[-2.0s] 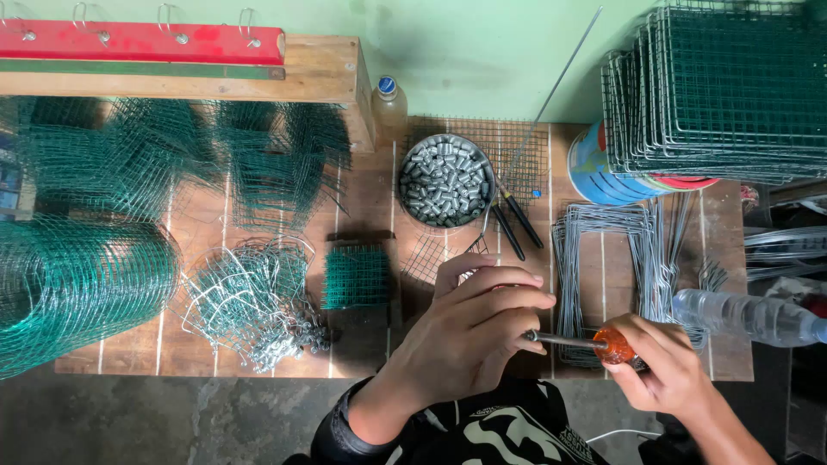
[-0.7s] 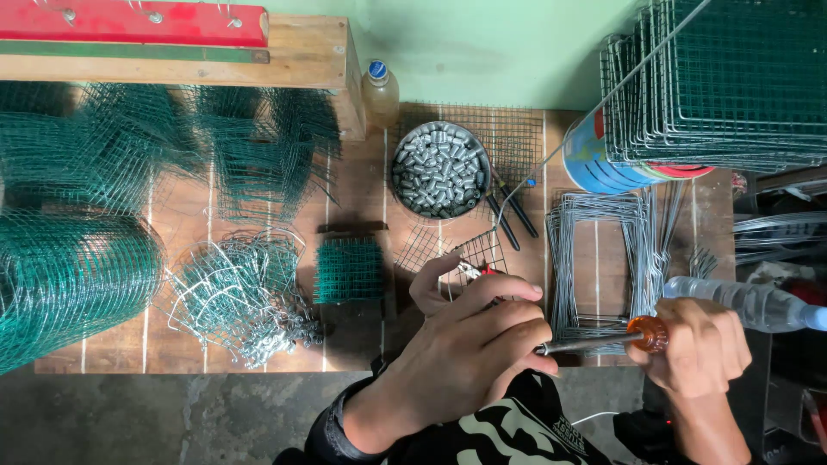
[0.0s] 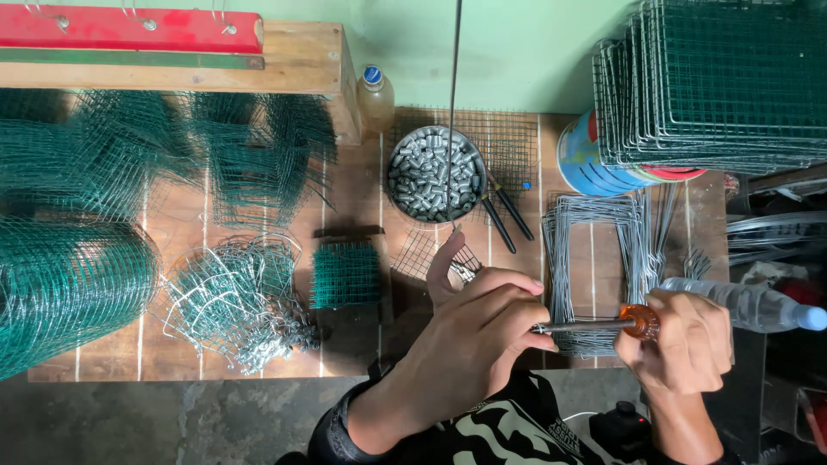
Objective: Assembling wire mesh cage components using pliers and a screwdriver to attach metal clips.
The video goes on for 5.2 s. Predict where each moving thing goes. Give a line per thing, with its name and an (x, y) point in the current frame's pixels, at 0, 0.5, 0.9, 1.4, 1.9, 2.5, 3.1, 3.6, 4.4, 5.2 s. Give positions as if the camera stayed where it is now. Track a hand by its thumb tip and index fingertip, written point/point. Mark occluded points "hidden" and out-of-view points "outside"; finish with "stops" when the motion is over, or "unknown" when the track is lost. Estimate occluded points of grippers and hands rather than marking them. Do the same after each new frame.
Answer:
orange and black handled screwdriver: (636, 322) (642, 309) (629, 311) (621, 312) (621, 303) (613, 294) (599, 296) (578, 293) (586, 278) (586, 278)
small wire-framed mesh panel with long wire tail: (465, 262) (470, 266) (476, 247) (478, 242) (484, 244) (472, 257) (522, 331) (512, 317) (508, 286) (530, 280)
left hand: (549, 348)/(540, 323) (556, 356)/(546, 329) (565, 364)/(565, 318) (566, 366)/(558, 319) (577, 355)/(564, 319) (553, 333)/(547, 302) (536, 309)/(550, 278) (508, 271)/(512, 240) (481, 239)/(487, 223) (490, 273)/(493, 214)
right hand: (637, 304)/(657, 294) (634, 304)/(655, 276) (621, 306)/(635, 287) (616, 306)/(626, 289) (627, 291)/(636, 277) (619, 280)/(633, 267) (585, 306)/(595, 280) (569, 298)/(588, 290) (545, 294)/(538, 278) (583, 262)/(565, 258)

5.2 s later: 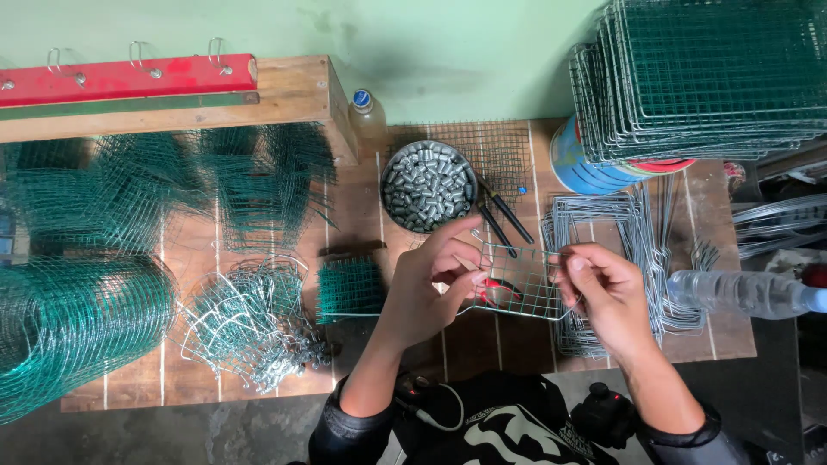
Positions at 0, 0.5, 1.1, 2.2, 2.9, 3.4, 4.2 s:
red and black needle-nose pliers: (485, 287) (485, 287) (485, 287) (586, 324) (568, 332) (566, 327) (500, 299)
small wire-framed mesh panel with long wire tail: (519, 282) (520, 278) (475, 316) (497, 392) (488, 416) (493, 411) (486, 296)
left hand: (477, 277)/(475, 221) (477, 276)/(472, 225) (465, 269)/(464, 255) (513, 335)/(527, 309) (508, 357)/(512, 338) (514, 353)/(515, 334) (447, 263)/(449, 257)
right hand: (573, 261)/(556, 259) (580, 261)/(566, 249) (515, 278)/(513, 278) (565, 348)/(572, 317) (556, 336)/(568, 328) (550, 327)/(558, 316) (502, 318)/(509, 302)

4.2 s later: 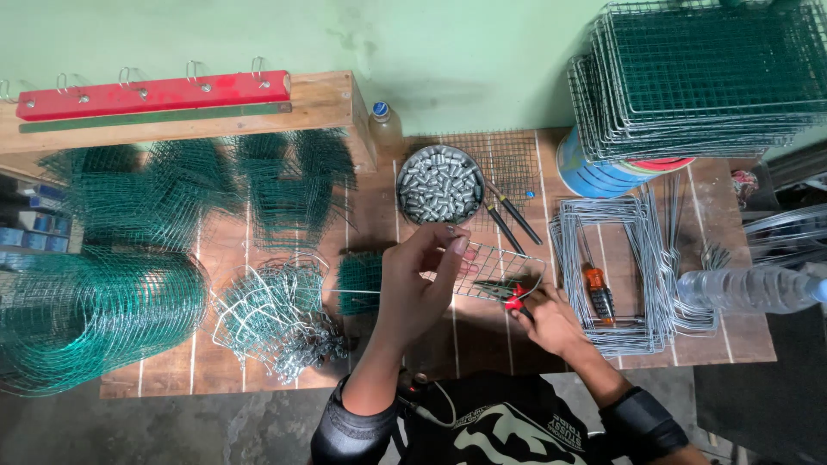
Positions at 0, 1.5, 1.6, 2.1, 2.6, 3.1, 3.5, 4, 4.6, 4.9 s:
small wire-framed mesh panel with long wire tail: (496, 274) (510, 200) (514, 201) (520, 208) (506, 196) (496, 185) (478, 289) (462, 293) (484, 269) (484, 268)
left hand: (460, 243)/(462, 239) (466, 245)/(463, 239) (472, 250)/(474, 244) (478, 264)/(479, 269) (469, 256)/(478, 247) (461, 246)/(456, 215) (491, 279)/(504, 255) (464, 264)/(466, 253) (471, 240)/(473, 213) (474, 229)/(472, 207)
right hand: (516, 316)/(523, 301) (539, 243)/(539, 245) (546, 243)/(542, 244) (559, 248)/(547, 249) (549, 243)/(544, 235) (545, 236)/(538, 235) (512, 270)/(512, 263) (598, 253)/(605, 254) (598, 282)/(610, 265) (590, 292)/(596, 267)

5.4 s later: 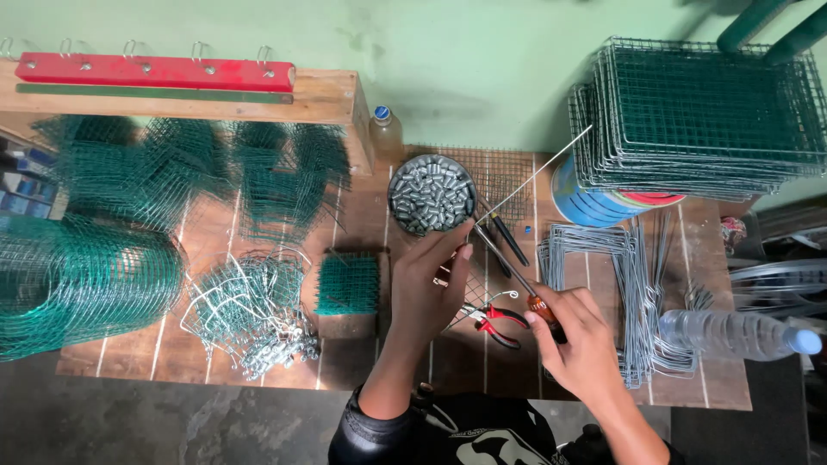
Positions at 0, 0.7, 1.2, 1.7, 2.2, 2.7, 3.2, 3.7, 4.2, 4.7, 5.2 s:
orange and black handled screwdriver: (539, 306) (541, 317) (533, 322) (522, 312) (518, 300) (521, 303) (530, 312) stops
small wire-framed mesh panel with long wire tail: (470, 289) (470, 299) (466, 302) (458, 301) (456, 288) (457, 284) (453, 282) (455, 279) (454, 273) (456, 269) (458, 279)
left hand: (467, 248)/(473, 222) (471, 256)/(472, 229) (467, 251)/(465, 230) (456, 238)/(455, 232) (451, 227)/(451, 222) (449, 228)/(448, 224) (450, 238)/(446, 233) (454, 249)/(446, 248) (449, 245)/(443, 243) (447, 249)/(447, 243) (441, 254)/(445, 255)
right hand: (531, 315)/(537, 288) (529, 322)/(535, 295) (523, 323)/(529, 294) (514, 314)/(516, 284) (507, 308)/(526, 274) (511, 315)/(522, 285) (522, 325)/(522, 291) (528, 330)/(518, 326) (522, 330)/(514, 302) (523, 329)/(515, 303) (527, 329)/(520, 299)

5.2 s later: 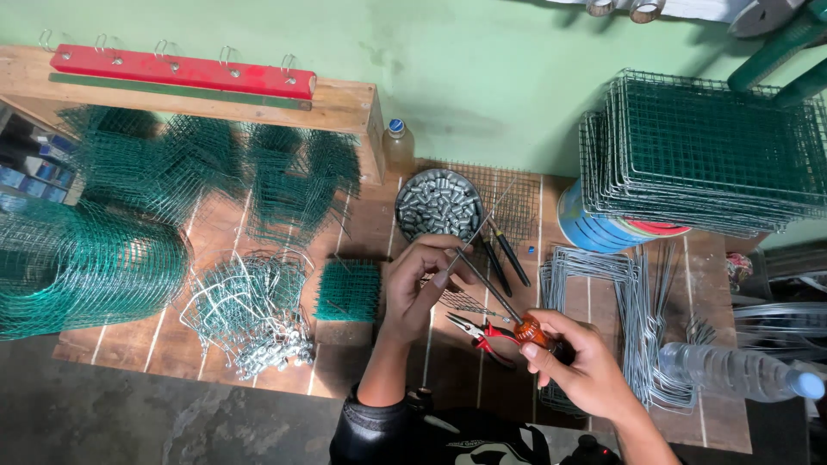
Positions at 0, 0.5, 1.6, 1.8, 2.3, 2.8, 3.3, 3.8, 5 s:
orange and black handled screwdriver: (529, 331) (531, 332) (531, 331) (530, 333) (532, 330) (544, 325) (544, 323) (548, 311) (537, 316)
small wire-framed mesh panel with long wire tail: (460, 296) (462, 300) (459, 295) (455, 301) (451, 303) (448, 315) (442, 335) (449, 326) (433, 329)
left hand: (445, 270)/(448, 271) (447, 274)/(451, 274) (444, 273)/(449, 274) (442, 273)/(448, 275) (444, 266)/(448, 267) (448, 262)/(449, 263) (453, 268)/(450, 261) (469, 275)/(457, 259) (452, 255)/(458, 250)
right hand: (526, 350)/(520, 320) (527, 349)/(520, 316) (527, 348)/(519, 311) (523, 350)/(517, 312) (530, 342)/(526, 306) (565, 366)/(531, 294) (570, 354)/(530, 295) (568, 350)/(528, 284) (538, 353)/(520, 292)

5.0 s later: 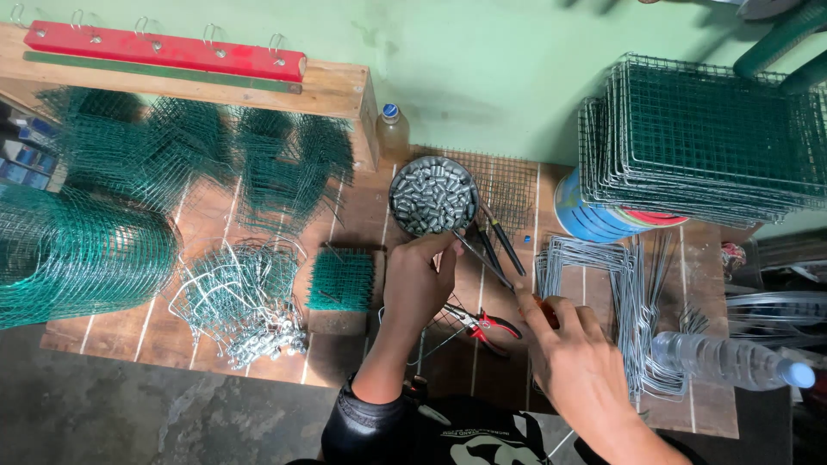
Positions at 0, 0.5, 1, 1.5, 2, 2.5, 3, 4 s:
orange and black handled screwdriver: (539, 307) (540, 311) (544, 320) (542, 320) (540, 325) (525, 323) (524, 326) (545, 340)
small wire-framed mesh panel with long wire tail: (433, 320) (433, 319) (446, 315) (449, 309) (438, 296) (436, 296) (435, 303) (435, 327)
left hand: (452, 245)/(458, 240) (457, 245)/(461, 242) (464, 248)/(467, 239) (461, 246)/(459, 236) (452, 247)/(451, 244) (444, 252)/(447, 246) (435, 251)/(445, 242) (449, 261)/(451, 254)
right hand: (539, 344)/(522, 283) (541, 354)/(533, 301) (546, 337)/(537, 309) (550, 332)/(530, 304) (555, 332)/(525, 308) (535, 334)/(513, 305) (531, 340)/(513, 309) (563, 385)/(532, 316)

